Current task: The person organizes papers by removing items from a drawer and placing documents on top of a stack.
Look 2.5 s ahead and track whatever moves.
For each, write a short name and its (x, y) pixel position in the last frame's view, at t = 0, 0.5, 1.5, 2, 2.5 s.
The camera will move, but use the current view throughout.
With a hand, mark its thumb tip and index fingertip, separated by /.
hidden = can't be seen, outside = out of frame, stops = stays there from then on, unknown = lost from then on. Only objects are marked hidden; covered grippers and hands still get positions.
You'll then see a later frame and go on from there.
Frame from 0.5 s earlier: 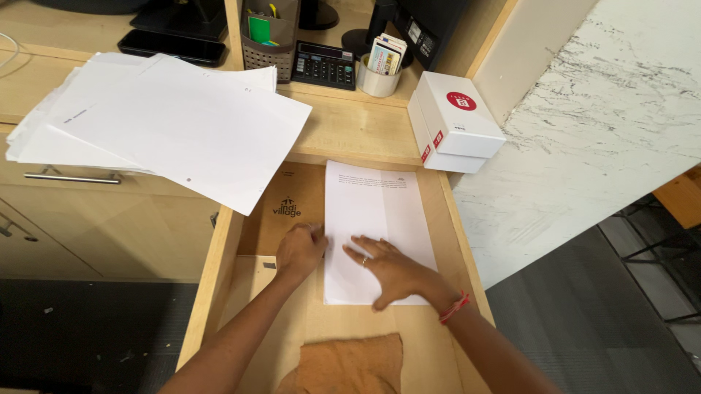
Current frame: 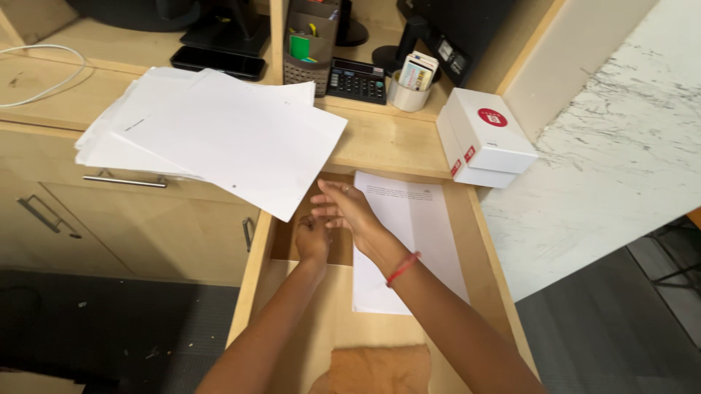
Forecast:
white hole-punched paper document: (234, 140) (234, 144) (351, 194) (375, 225) (393, 268)
left hand: (321, 217)/(322, 219) (322, 216)/(325, 217) (339, 214)/(332, 211) (349, 227)/(342, 223) (356, 245)/(350, 245)
right hand: (322, 184)/(322, 190) (305, 187)/(310, 193) (410, 261)/(409, 270) (454, 240)/(451, 238) (431, 260)/(438, 247)

